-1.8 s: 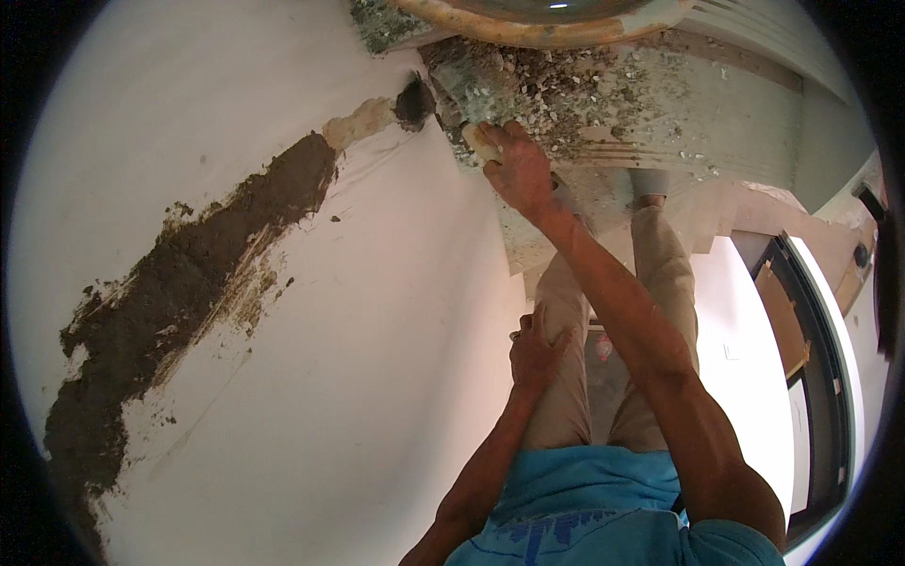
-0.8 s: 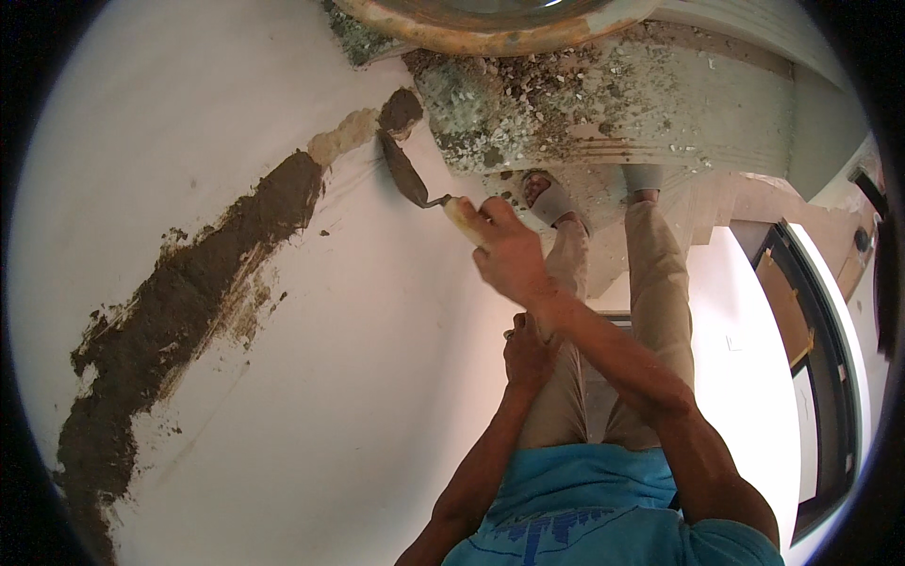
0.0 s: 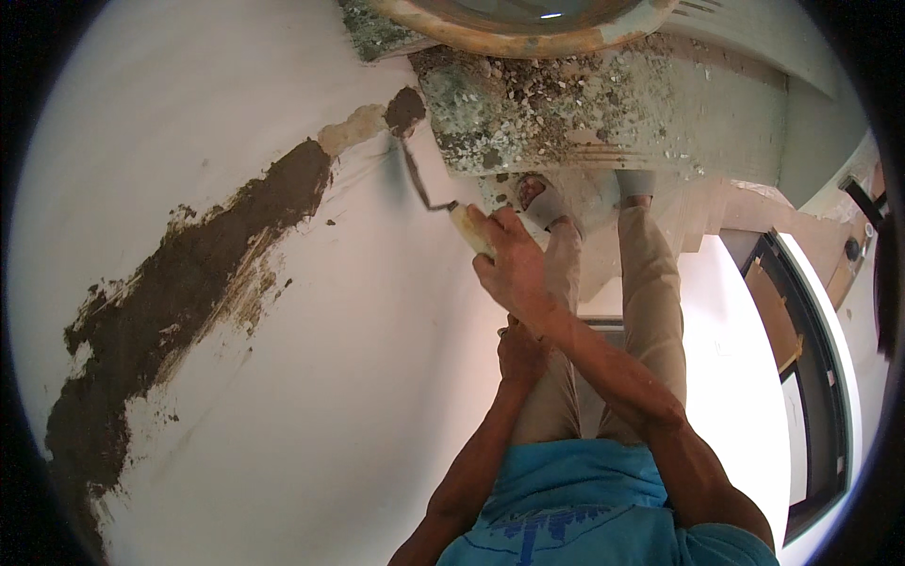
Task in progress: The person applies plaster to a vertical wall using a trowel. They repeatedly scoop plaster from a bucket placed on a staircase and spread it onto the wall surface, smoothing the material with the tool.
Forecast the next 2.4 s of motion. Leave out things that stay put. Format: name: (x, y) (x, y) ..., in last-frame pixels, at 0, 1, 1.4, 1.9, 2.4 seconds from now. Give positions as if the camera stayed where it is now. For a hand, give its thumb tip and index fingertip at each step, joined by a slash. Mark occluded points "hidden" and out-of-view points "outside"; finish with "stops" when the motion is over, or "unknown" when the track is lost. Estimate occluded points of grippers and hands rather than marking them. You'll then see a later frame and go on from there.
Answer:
metal trowel with wooden handle: (433, 204) (437, 131) (435, 152) (448, 190) (655, 210)
left hand: (551, 338)/(532, 315) (561, 330)/(529, 306) (557, 329)/(527, 304) (556, 325)/(528, 301) (599, 359)/(580, 353)
right hand: (482, 255)/(474, 209) (474, 169)/(466, 139) (481, 187)/(469, 155) (504, 224)/(488, 194) (737, 315)/(711, 265)

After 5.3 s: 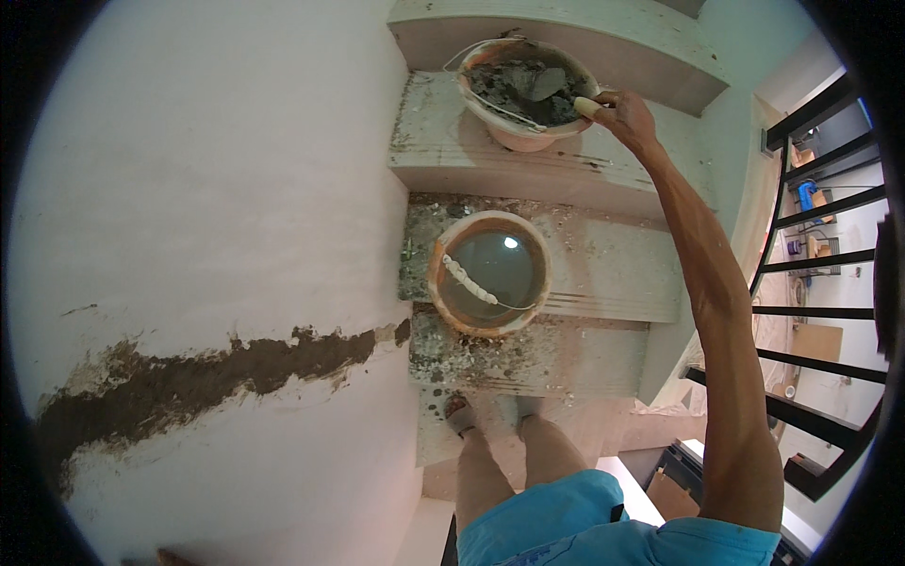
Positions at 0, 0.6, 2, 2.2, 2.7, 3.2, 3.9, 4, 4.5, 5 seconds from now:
metal trowel with wooden handle: (557, 89) (525, 182) (428, 349) (427, 350) (413, 351) (408, 361) (423, 345) (422, 345) (414, 357) (399, 362)
right hand: (585, 108)/(593, 104) (597, 236)/(577, 215) (448, 381)/(454, 367) (446, 379)/(450, 366) (420, 384)/(424, 367) (423, 393)/(426, 376) (441, 375)/(444, 360) (440, 375)/(443, 360) (431, 390)/(434, 369) (408, 405)/(413, 381)

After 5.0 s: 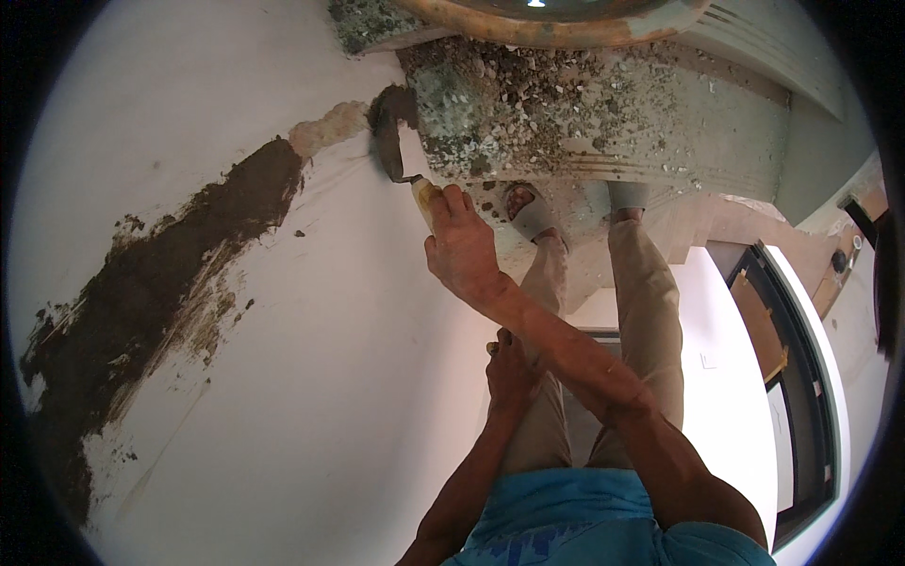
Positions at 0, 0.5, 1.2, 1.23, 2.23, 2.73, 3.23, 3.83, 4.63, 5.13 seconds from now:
metal trowel with wooden handle: (397, 168) (435, 177) (432, 131) (432, 131) (391, 181) (408, 154) (438, 158) (415, 158) (432, 138) (424, 132)
right hand: (436, 239)/(433, 195) (498, 226)/(495, 193) (476, 167)/(480, 144) (476, 168)/(479, 145) (440, 244)/(443, 196) (461, 203)/(458, 162) (482, 206)/(485, 181) (446, 205)/(450, 177) (464, 181)/(469, 157) (454, 173)/(458, 147)

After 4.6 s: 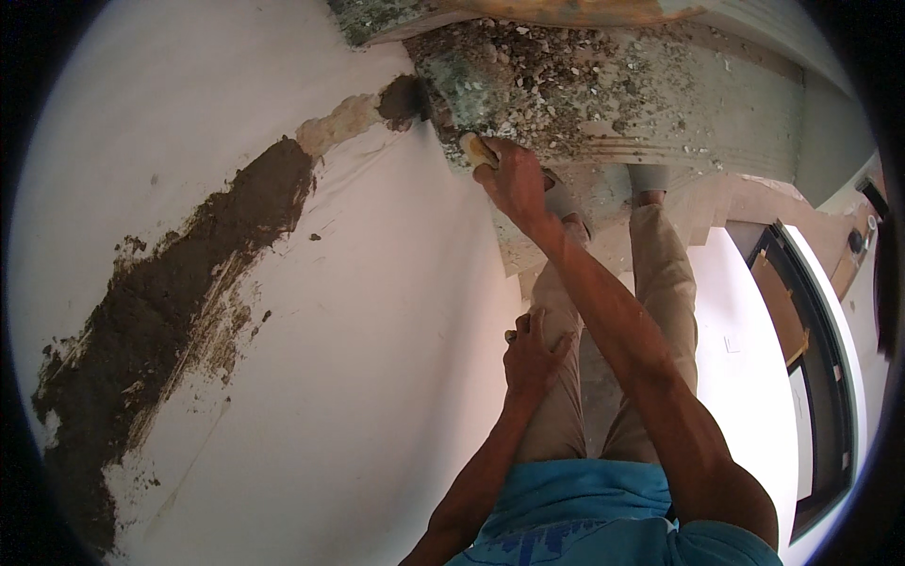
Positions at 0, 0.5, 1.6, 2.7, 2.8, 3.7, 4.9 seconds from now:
metal trowel with wooden handle: (447, 127) (439, 122) (431, 157) (414, 170) (408, 178) (452, 150) (442, 176)
right hand: (483, 170)/(486, 145) (472, 162)/(475, 135) (477, 202)/(478, 167) (459, 223)/(463, 181) (455, 239)/(456, 193) (486, 203)/(492, 167) (481, 225)/(481, 185)

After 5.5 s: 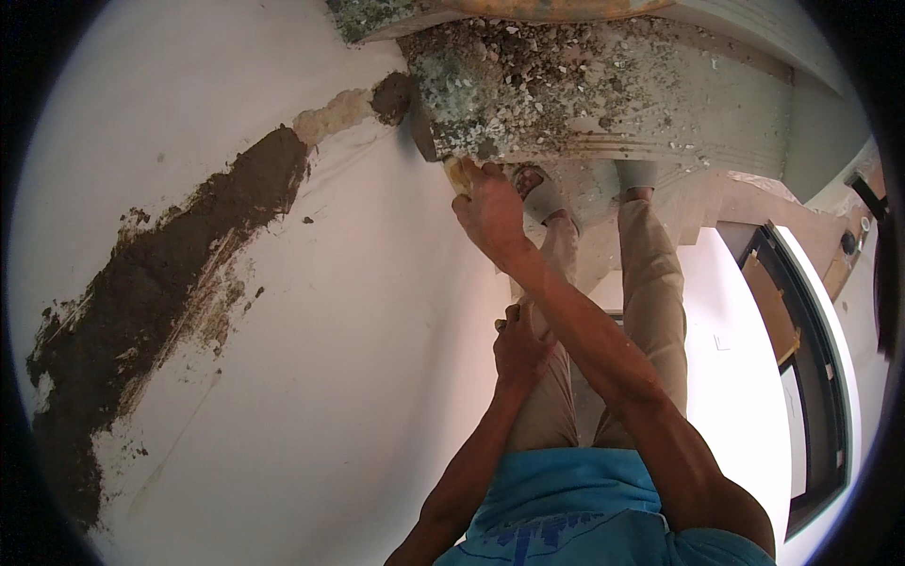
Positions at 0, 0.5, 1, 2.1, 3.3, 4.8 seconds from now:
metal trowel with wooden handle: (430, 150) (430, 149) (442, 151) (430, 148) (428, 143) (421, 168)
right hand: (461, 198)/(465, 161) (466, 199)/(467, 162) (478, 197)/(479, 166) (465, 190)/(467, 163) (462, 185)/(465, 152) (471, 217)/(467, 171)

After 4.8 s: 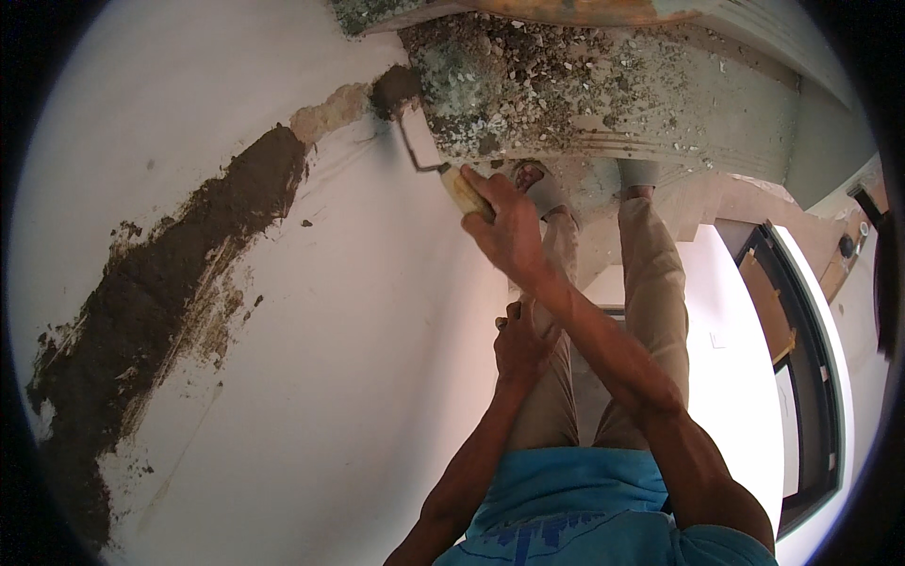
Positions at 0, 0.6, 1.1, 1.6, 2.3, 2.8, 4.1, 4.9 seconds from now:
metal trowel with wooden handle: (421, 166) (430, 124) (422, 136) (438, 112) (442, 105) (429, 115) (422, 132) (416, 187)
right hand: (473, 215)/(469, 169) (467, 167)/(464, 131) (465, 179)/(464, 139) (473, 155)/(472, 127) (480, 149)/(476, 119) (462, 154)/(459, 123) (461, 169)/(458, 134) (461, 235)/(461, 190)

